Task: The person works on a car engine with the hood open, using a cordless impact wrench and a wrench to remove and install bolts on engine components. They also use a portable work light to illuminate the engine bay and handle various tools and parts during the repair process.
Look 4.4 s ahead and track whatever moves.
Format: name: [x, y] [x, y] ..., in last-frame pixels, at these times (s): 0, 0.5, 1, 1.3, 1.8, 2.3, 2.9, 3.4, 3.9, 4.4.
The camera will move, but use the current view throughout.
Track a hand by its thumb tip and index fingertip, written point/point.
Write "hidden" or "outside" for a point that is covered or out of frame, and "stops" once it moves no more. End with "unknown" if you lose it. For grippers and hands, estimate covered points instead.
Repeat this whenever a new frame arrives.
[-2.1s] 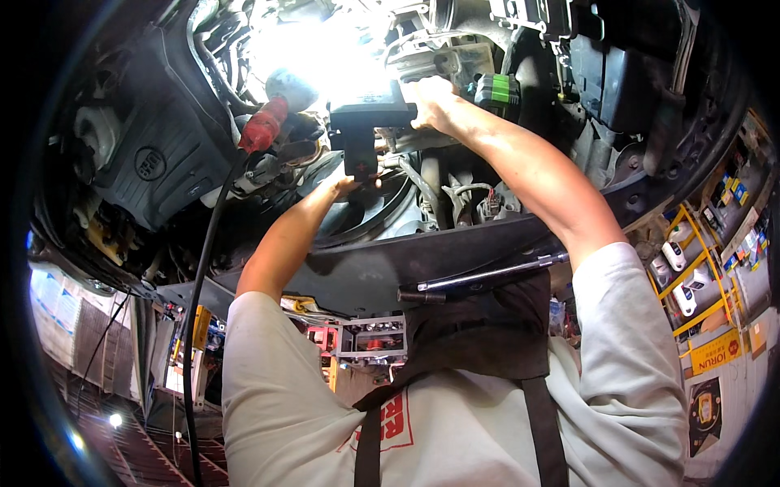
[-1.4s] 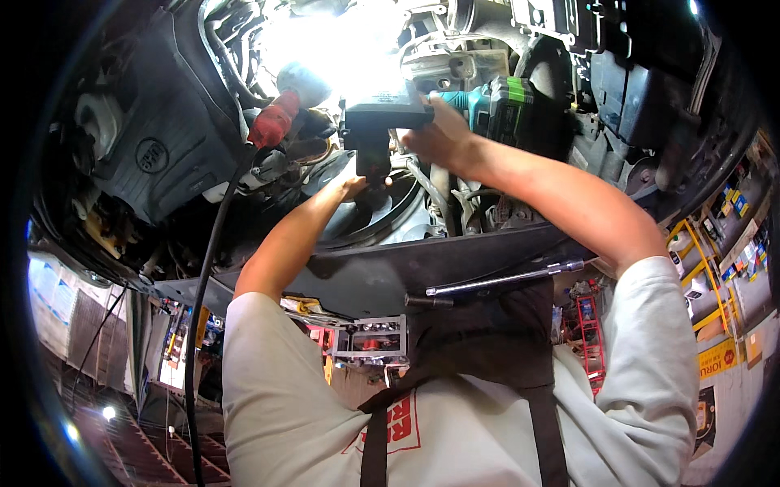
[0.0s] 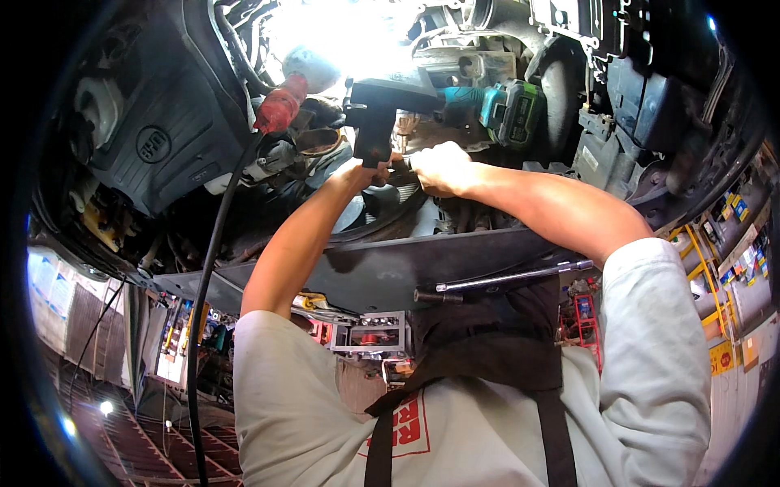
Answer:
teal cordless impact wrench: [470, 102] [470, 102] [470, 102] [470, 102] [470, 102] [470, 102] [470, 102] [470, 102] [470, 102] [452, 93]
grey curved hose: [420, 173] [445, 187] [445, 186] [442, 183] [438, 170] [431, 175] [431, 174] [430, 177] [429, 177] [425, 184]
left hand: [385, 159]/[389, 158] [382, 161]/[380, 173] [388, 165]/[388, 164] [380, 158]/[369, 163] [355, 151]/[373, 148] [356, 137]/[379, 148] [363, 154]/[380, 150] [373, 147]/[392, 145] [374, 145]/[392, 145] [377, 152]/[395, 151]
right hand: [432, 177]/[429, 174] [424, 158]/[428, 156] [423, 158]/[428, 157] [421, 155]/[422, 153] [421, 151]/[417, 148] [425, 150]/[418, 146] [419, 149]/[414, 148] [418, 151]/[414, 147] [416, 152]/[414, 147] [442, 97]/[444, 83]

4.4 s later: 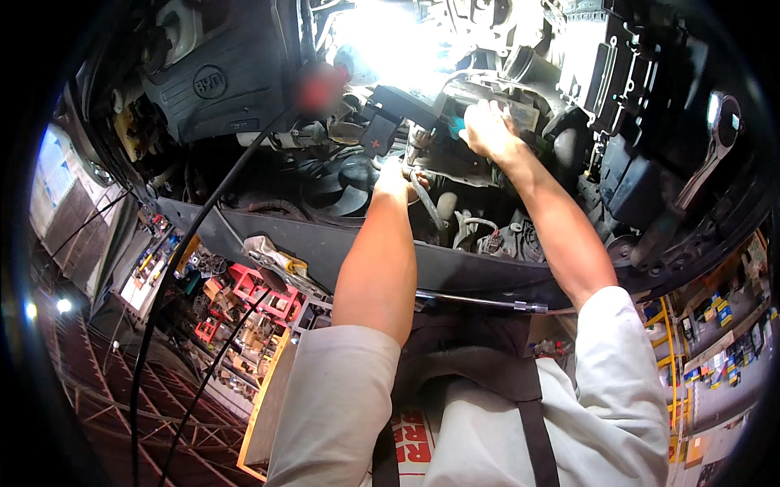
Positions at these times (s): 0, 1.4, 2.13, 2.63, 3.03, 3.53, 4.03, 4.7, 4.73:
teal cordless impact wrench: [469, 129] [474, 131] [483, 127] [486, 139] [486, 172] [514, 152] [493, 172] [475, 150] [471, 150]
left hand: [395, 159]/[410, 164] [395, 160]/[402, 158] [386, 162]/[401, 162] [378, 144]/[395, 153] [397, 147]/[401, 152] [405, 123]/[405, 131] [256, 27]/[265, 45] unknown
right hand: [466, 130]/[472, 119] [439, 137]/[450, 123] [451, 142]/[465, 125] [461, 133]/[455, 127] [458, 147]/[479, 120] [485, 125]/[479, 91] [462, 144]/[501, 137] [470, 138]/[457, 127] [469, 146]/[457, 120]

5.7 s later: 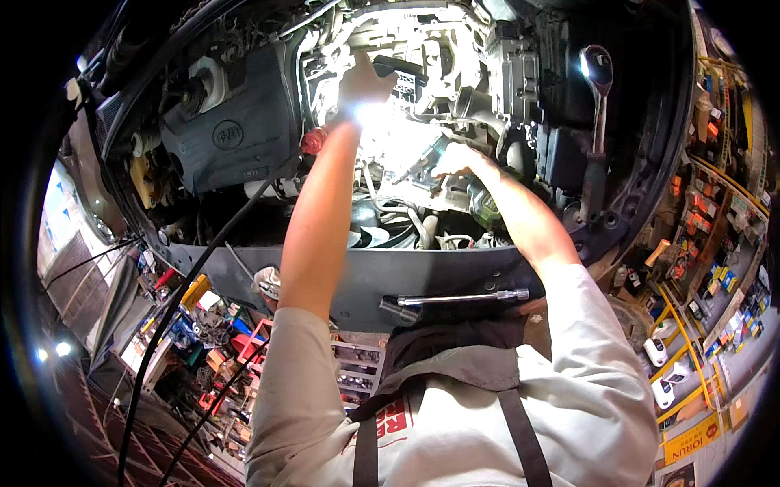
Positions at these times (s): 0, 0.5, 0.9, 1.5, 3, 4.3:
teal cordless impact wrench: [457, 177] [421, 172] [403, 184] [342, 329] [320, 287] [290, 300]
black battery terminal fuse box with red plus: [397, 75] [402, 81] [376, 103] [380, 118] stops
left hand: [398, 75]/[359, 60] [400, 85]/[365, 63] [377, 127]/[360, 117] [298, 357]/[316, 326] [271, 279]/[270, 268] [269, 307]/[264, 293]
right hand: [432, 176]/[450, 171] [416, 194]/[425, 153] [418, 216]/[398, 180] [346, 328]/[342, 286] [301, 274]/[317, 266] [410, 234]/[424, 224]

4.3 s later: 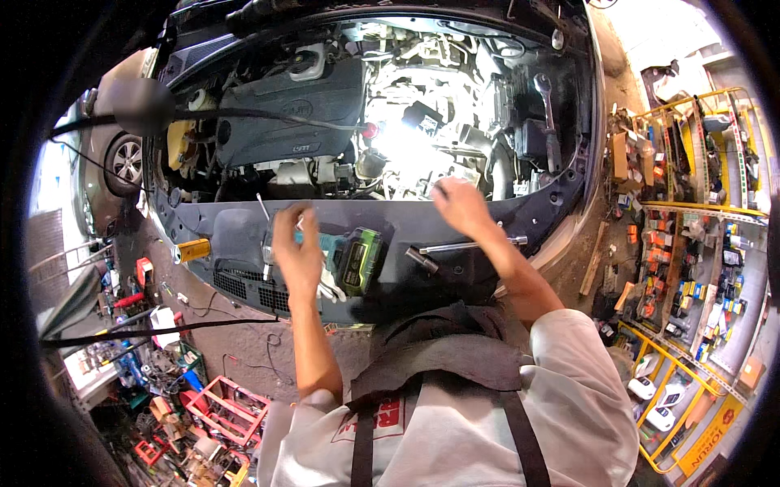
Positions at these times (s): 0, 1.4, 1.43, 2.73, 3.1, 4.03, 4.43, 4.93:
metal battery tray: [453, 161] [438, 189] [438, 189] [439, 194] [438, 191] [438, 192] [437, 192] [442, 197]
left hand: [310, 212]/[306, 205] [407, 156]/[412, 158] [407, 157]/[413, 158] [407, 162]/[412, 163] [408, 159]/[411, 160] stops
right hand: [435, 189]/[442, 191] [446, 163]/[447, 167] [447, 163]/[448, 166] [443, 165]/[445, 168] [442, 166]/[443, 169] [445, 162]/[439, 162] [441, 163]/[438, 162] [442, 168]/[441, 165]

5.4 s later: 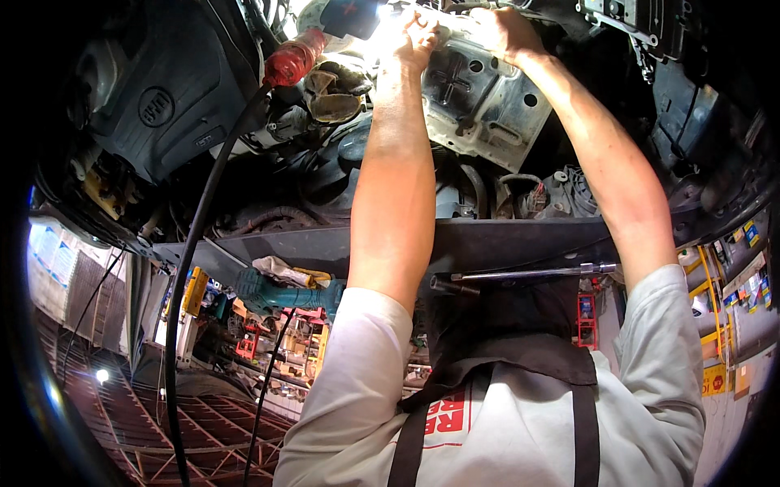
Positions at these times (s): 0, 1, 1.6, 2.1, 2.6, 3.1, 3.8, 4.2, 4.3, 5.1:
metal battery tray: [478, 97] [478, 93] [472, 88] [462, 83] [467, 83] [490, 88] [549, 89] [545, 258] outside [610, 329]
left hand: [400, 11]/[408, 12] [400, 12]/[410, 13] [399, 8]/[407, 10] [395, 19]/[404, 21] [401, 18]/[410, 21] [455, 26]/[450, 35] [511, 12]/[500, 15] [414, 170]/[425, 166] [417, 248]/[426, 247] [557, 337]/[548, 325]
right hand: [469, 26]/[468, 20] [474, 34]/[467, 23] [474, 26]/[464, 19] [450, 29]/[463, 5] outside [468, 34]/[474, 19] [509, 24]/[518, 30] [559, 79]/[564, 56] [620, 121]/[639, 92] [590, 308]/[595, 297]

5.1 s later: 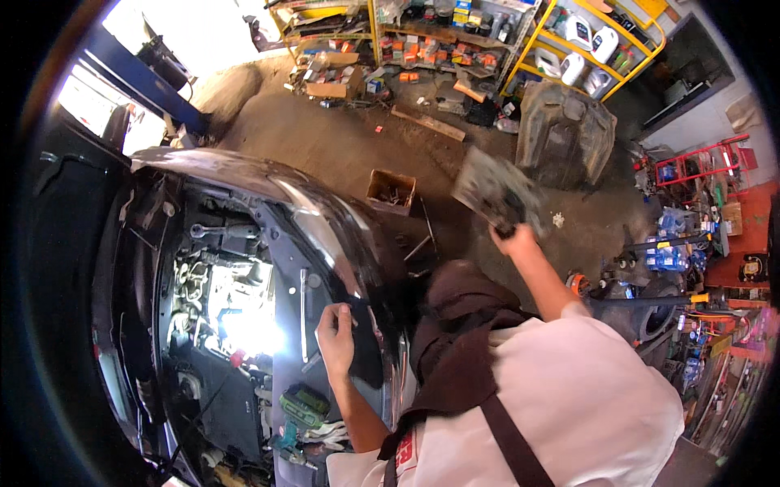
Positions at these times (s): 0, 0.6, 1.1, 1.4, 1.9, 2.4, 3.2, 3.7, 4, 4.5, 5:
metal battery tray: [497, 195] [517, 175] [468, 176] [468, 155] [482, 141] [495, 139] [495, 139] [495, 139] [495, 139] [495, 139] hidden
left hand: [344, 308]/[348, 313] [401, 292]/[406, 293] [455, 256]/[458, 261] [454, 264]/[459, 270] [472, 255]/[474, 264] [470, 253]/[470, 264] [492, 321]/[494, 330] [474, 321]/[473, 321] [420, 356]/[415, 358] [307, 363]/[302, 361] [281, 338]/[285, 345]
right hand: [514, 216]/[504, 212] [542, 177]/[538, 183] [484, 167]/[480, 173] [483, 154]/[481, 156] [496, 148]/[488, 147] [478, 207]/[480, 212] [490, 175]/[489, 177] [386, 190]/[383, 193] [291, 255]/[285, 256] [279, 251]/[275, 253] [287, 256]/[285, 254]

